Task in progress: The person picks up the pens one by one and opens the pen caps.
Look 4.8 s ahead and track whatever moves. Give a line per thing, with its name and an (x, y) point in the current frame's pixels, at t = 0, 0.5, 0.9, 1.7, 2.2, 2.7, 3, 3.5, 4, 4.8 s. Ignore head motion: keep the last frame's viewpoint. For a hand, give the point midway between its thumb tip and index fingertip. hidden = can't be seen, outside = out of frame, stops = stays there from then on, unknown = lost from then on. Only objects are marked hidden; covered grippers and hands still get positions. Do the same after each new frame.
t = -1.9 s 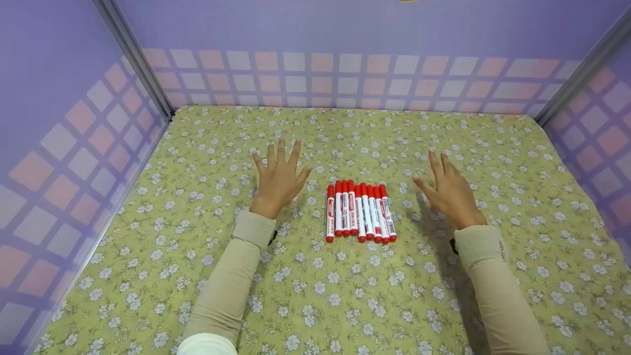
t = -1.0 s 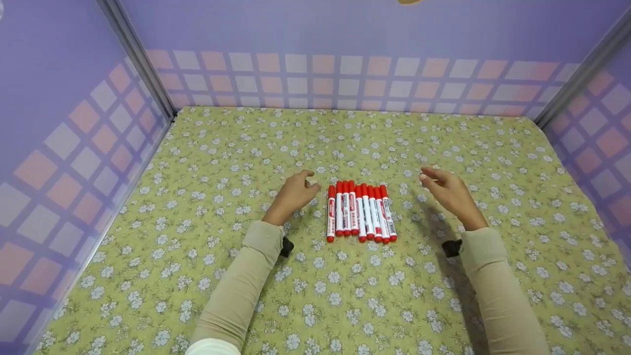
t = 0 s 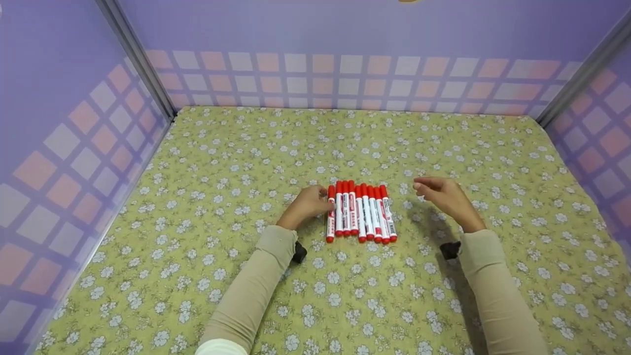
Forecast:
white marker with red end: (330, 218) (331, 217) (329, 218) (325, 218) (322, 216) (318, 213) (316, 208) (332, 189) (344, 184) (354, 178)
red marker cap: (331, 192) (332, 192) (331, 192) (331, 191) (331, 191) (334, 188) (339, 184) (348, 182) (358, 182) (371, 179)
left hand: (328, 196) (328, 196) (328, 197) (326, 199) (325, 198) (325, 194) (330, 189) (337, 180) (346, 179) (357, 176)
right hand: (410, 179) (408, 180) (409, 181) (408, 180) (408, 180) (405, 180) (403, 180) (399, 177) (392, 174) (378, 173)

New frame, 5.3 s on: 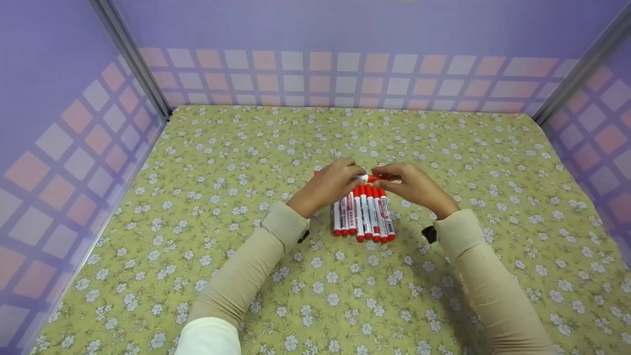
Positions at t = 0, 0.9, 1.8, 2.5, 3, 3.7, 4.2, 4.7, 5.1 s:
white marker with red end: (361, 177) (359, 181) (357, 179) (358, 178) (360, 179) (354, 174) (333, 166) (306, 163) (285, 161)
left hand: (362, 177) (361, 181) (358, 177) (359, 176) (361, 177) (353, 172) (336, 166) (310, 162) (289, 160)

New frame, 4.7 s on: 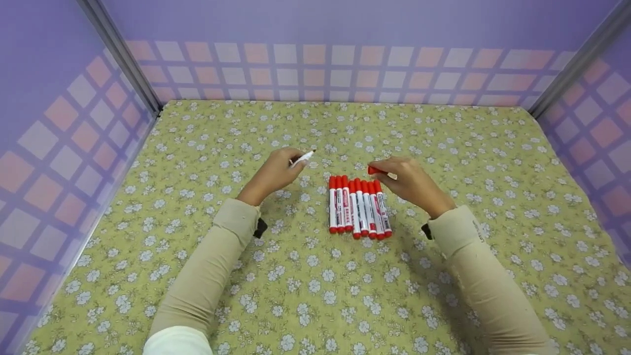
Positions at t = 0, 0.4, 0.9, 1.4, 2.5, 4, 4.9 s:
white marker with red end: (301, 160) (279, 157) (246, 177) (229, 183) (216, 192) stops
red marker cap: (374, 170) (374, 171) (373, 173) (373, 174) (371, 177) (382, 173) (416, 159)
left hand: (305, 158) (283, 157) (255, 158) (236, 161) (221, 172) (221, 164) (274, 174)
right hand: (366, 169) (367, 170) (365, 172) (364, 174) (363, 178) (374, 173) (409, 157)

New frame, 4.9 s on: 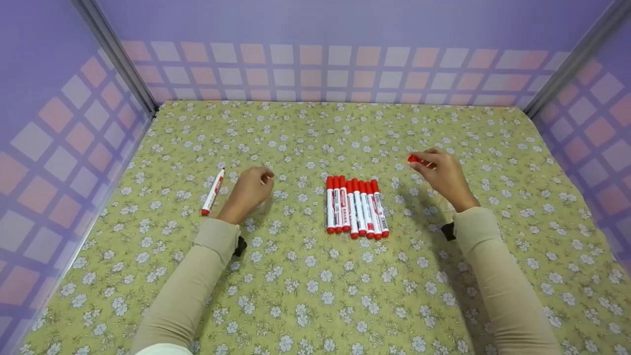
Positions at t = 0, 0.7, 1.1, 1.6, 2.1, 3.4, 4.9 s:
red marker cap: (413, 159) (440, 163) (451, 167) (461, 174) (464, 181) (464, 190) (464, 190)
left hand: (271, 174) (303, 192) (311, 197) (316, 201) (317, 203) (320, 197) (331, 196)
right hand: (406, 156) (433, 158) (446, 164) (455, 170) (456, 179) (464, 171) (455, 168)

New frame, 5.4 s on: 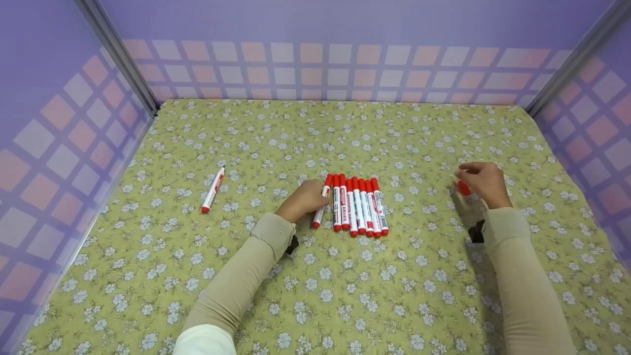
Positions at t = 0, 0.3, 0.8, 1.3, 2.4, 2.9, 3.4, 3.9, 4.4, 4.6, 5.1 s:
white marker with red end: (321, 205) (319, 204) (315, 200) (316, 196) (330, 186) (336, 183) (341, 184) (342, 183) (344, 187) (343, 188) (344, 193)
red marker cap: (329, 180) (328, 179) (328, 177) (331, 173) (349, 174) (358, 177) (361, 184) (365, 182) (364, 189) (361, 189) (357, 194)
left hand: (325, 196) (319, 195) (318, 188) (319, 183) (332, 178) (342, 179) (350, 183) (351, 181) (349, 186) (347, 187) (347, 192)
right hand: (452, 165) (451, 165) (442, 162) (422, 161) (386, 159) (371, 165) (360, 172) (354, 180) (349, 188) (349, 188) (353, 192)

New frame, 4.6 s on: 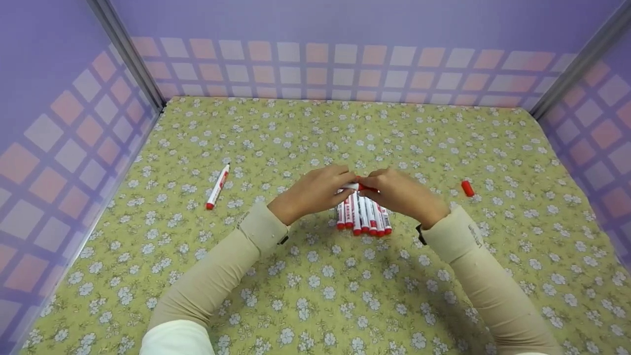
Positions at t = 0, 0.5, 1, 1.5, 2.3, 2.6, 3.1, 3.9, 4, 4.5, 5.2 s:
white marker with red end: (348, 186) (349, 191) (347, 191) (347, 190) (347, 189) (347, 187) (333, 183) (275, 165) (269, 162) (234, 162) (212, 178)
left hand: (352, 185) (351, 190) (350, 190) (349, 189) (349, 187) (349, 183) (335, 182) (280, 161) (271, 159) (238, 155) (217, 165)

